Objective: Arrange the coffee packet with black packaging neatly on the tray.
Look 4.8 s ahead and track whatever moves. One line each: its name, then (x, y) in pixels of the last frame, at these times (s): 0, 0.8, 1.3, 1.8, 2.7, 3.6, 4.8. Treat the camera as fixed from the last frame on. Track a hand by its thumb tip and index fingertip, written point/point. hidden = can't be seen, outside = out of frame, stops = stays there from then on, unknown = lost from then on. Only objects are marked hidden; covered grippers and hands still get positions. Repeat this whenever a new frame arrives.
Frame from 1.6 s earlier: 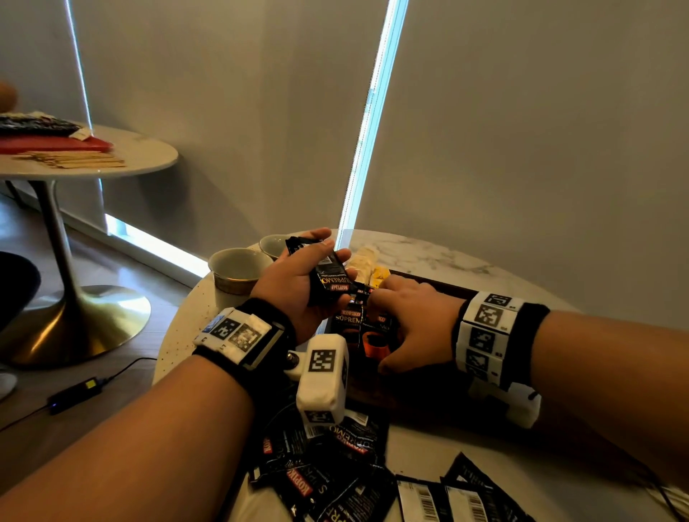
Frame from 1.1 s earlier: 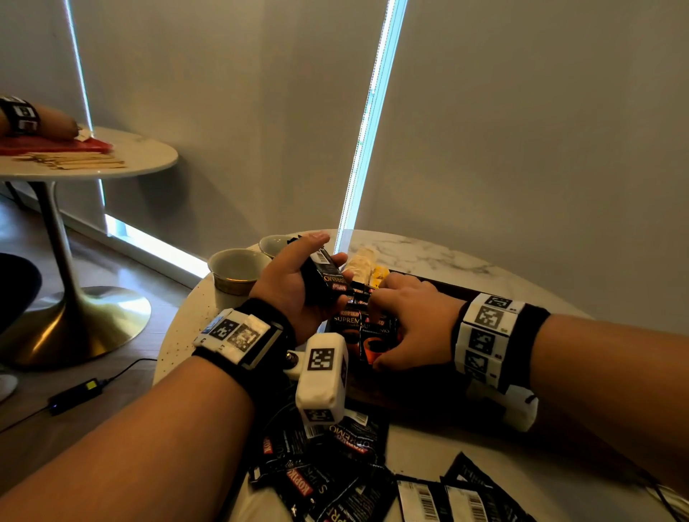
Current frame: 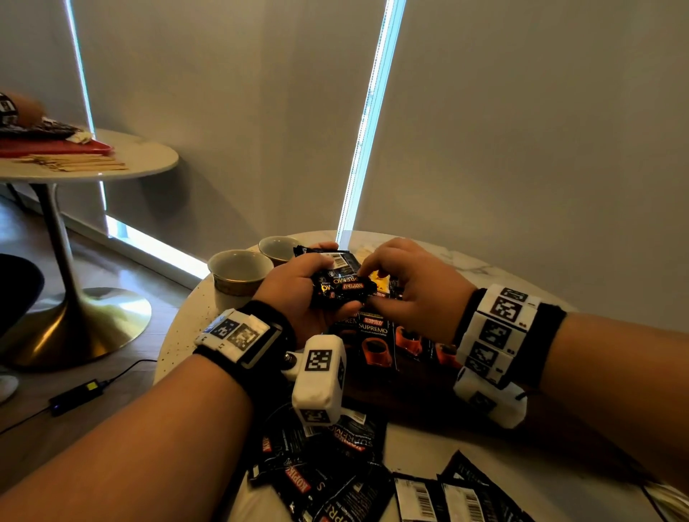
stack of black coffee packets: (325, 271) (331, 281) (329, 280) (316, 271) (303, 260) (326, 269) (329, 286)
black coffee packet: (343, 276) (371, 270) (365, 277) (378, 292) (350, 342) (353, 349) (353, 349)
left hand: (332, 263)/(345, 245) (362, 278)/(370, 260) (360, 271)/(364, 263) (325, 234)/(333, 234) (299, 224)/(320, 228) (322, 258)/(339, 235) (359, 271)/(365, 252)
right hand: (367, 297)/(356, 276) (385, 242)/(382, 255) (367, 309)/(372, 277) (380, 324)/(384, 283) (351, 367)/(338, 318) (370, 308)/(368, 281) (396, 247)/(392, 265)

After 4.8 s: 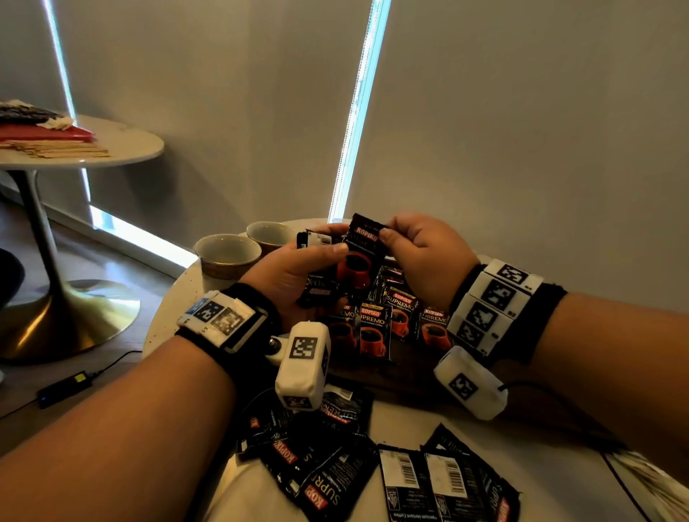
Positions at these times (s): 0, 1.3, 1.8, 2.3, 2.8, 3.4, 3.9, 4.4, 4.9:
stack of black coffee packets: (317, 269) (303, 256) (304, 256) (312, 257) (319, 264) (312, 272) (317, 270) (310, 265) (289, 248)
black coffee packet: (361, 253) (375, 324) (368, 331) (370, 335) (372, 340) stops
black coffee packet: hidden hidden hidden hidden (333, 263) (360, 244) (359, 259) (363, 267) (347, 325)
left hand: (345, 253)/(352, 236) (313, 232)/(328, 245) (309, 223)/(326, 239) (304, 238)/(333, 246) (323, 249)/(338, 241) (332, 234)/(336, 229) (345, 264)/(351, 249) (326, 229)/(336, 236) (273, 204)/(311, 216)
right hand: (382, 230)/(378, 248) (377, 355)/(363, 309) (369, 362)/(358, 313) (368, 342)/(367, 305) (357, 279)/(348, 266) (383, 230)/(384, 231) (357, 260)/(369, 223) (361, 296)/(367, 261) (348, 358)/(336, 302)

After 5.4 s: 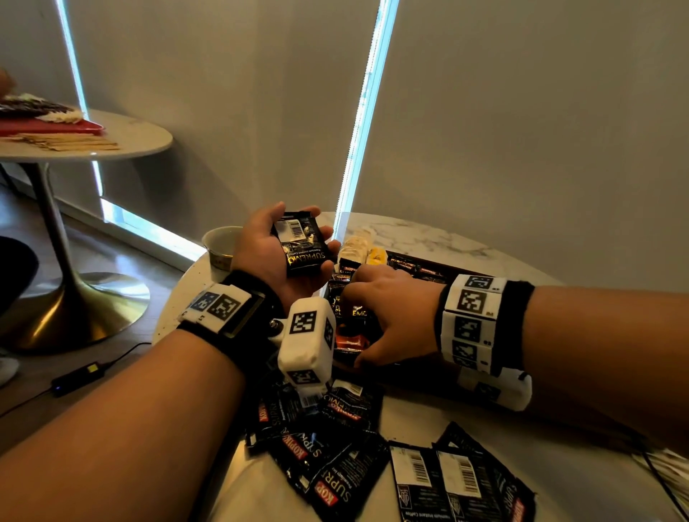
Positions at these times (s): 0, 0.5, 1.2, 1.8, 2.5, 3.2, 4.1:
stack of black coffee packets: (301, 243) (307, 248) (324, 256) (317, 260) (331, 266) (322, 260) (334, 283)
black coffee packet: hidden hidden (342, 259) (371, 242) (371, 270) (391, 324) (384, 336)
left hand: (288, 203)/(326, 210) (295, 220)/(336, 216) (330, 243)/(345, 229) (354, 240)/(351, 225) (358, 264)/(369, 251) (326, 217)/(345, 231) (355, 257)/(371, 266)
right hand: (351, 358)/(338, 301) (354, 327)/(345, 297) (366, 274)/(359, 262) (397, 225)/(392, 221) (365, 295)/(373, 259) (391, 352)/(394, 314) (390, 353)/(395, 344)

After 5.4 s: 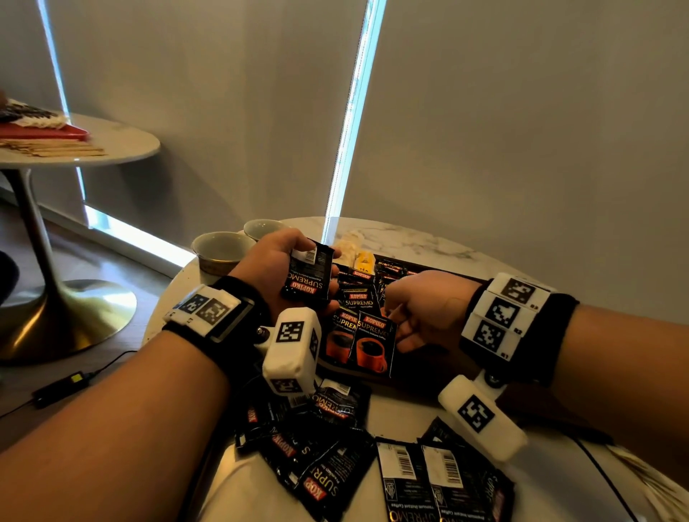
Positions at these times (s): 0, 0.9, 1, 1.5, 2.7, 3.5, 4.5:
stack of black coffee packets: (308, 272) (286, 253) (287, 251) (301, 254) (368, 241) (386, 294) (357, 266)
black coffee packet: hidden hidden hidden hidden hidden (440, 271) (400, 320)
left hand: (315, 249)/(343, 256) (293, 229)/(315, 232) (293, 227)/(316, 231) (307, 235)/(328, 236) (367, 224)/(376, 228) (406, 265)/(414, 279) (366, 243)/(379, 256)
right hand: (390, 310)/(388, 315) (399, 300)/(398, 307) (393, 297)/(391, 304) (383, 298)/(382, 302) (425, 260)/(416, 232) (440, 287)/(437, 284) (422, 336)/(415, 318)

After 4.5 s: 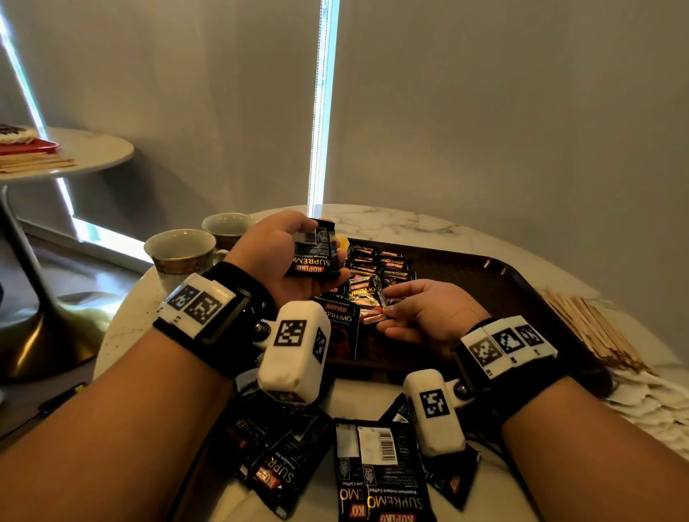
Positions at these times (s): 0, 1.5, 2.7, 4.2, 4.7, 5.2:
stack of black coffee packets: (313, 250) (312, 249) (336, 264) (327, 262) stops
black coffee packet: hidden hidden (365, 252) (404, 303) (403, 304) (405, 309)
left hand: (318, 226)/(337, 238) (314, 230)/(330, 239) (353, 251)/(359, 255) (324, 242)/(358, 241) stops
right hand: (391, 315)/(384, 297) (384, 312)/(379, 322) (406, 277)/(395, 247) (427, 316)/(422, 307) (426, 317)/(423, 308) (427, 296)/(425, 287)

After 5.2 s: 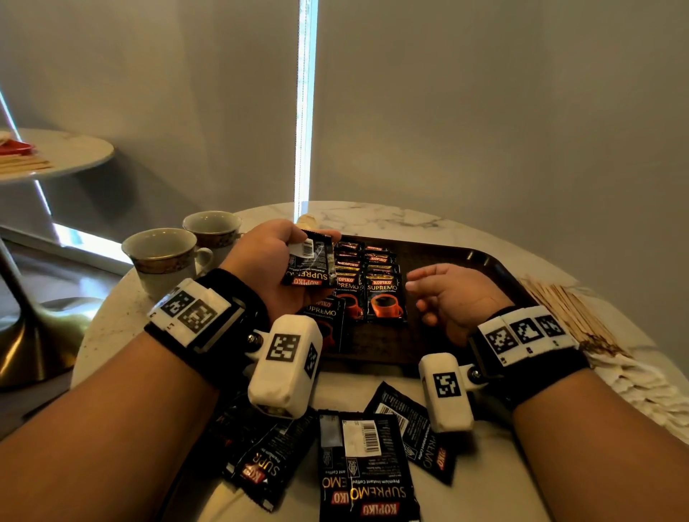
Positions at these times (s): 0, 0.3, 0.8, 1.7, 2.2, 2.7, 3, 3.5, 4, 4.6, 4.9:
black coffee packet: hidden (335, 259) (351, 271) (383, 268) (362, 296) (355, 300) (354, 300) (350, 300) (350, 300) (350, 300) hidden
bunch of black coffee packets: (266, 453) (266, 453) (266, 453) (266, 453) (266, 453) (266, 453) (266, 453) (266, 453) (266, 453) (232, 440) (262, 375)
left hand: (302, 240)/(341, 239) (326, 252)/(346, 237) (349, 266)/(358, 253) (299, 207)/(318, 216) (275, 195)/(294, 203) (275, 195)/(294, 205) (277, 198)/(296, 207) (271, 197)/(290, 206) (182, 164)/(203, 171) (131, 229)/(156, 241) (134, 245)/(160, 261)
right hand: (409, 288)/(407, 279) (389, 272)/(378, 248) (374, 281)/(364, 265) (394, 277)/(396, 276) (382, 303)/(383, 292) (376, 309)/(373, 292) (375, 309)/(370, 296) (379, 289)/(374, 293) (266, 326)/(275, 318) (258, 443)/(237, 413) (264, 370)/(239, 359)

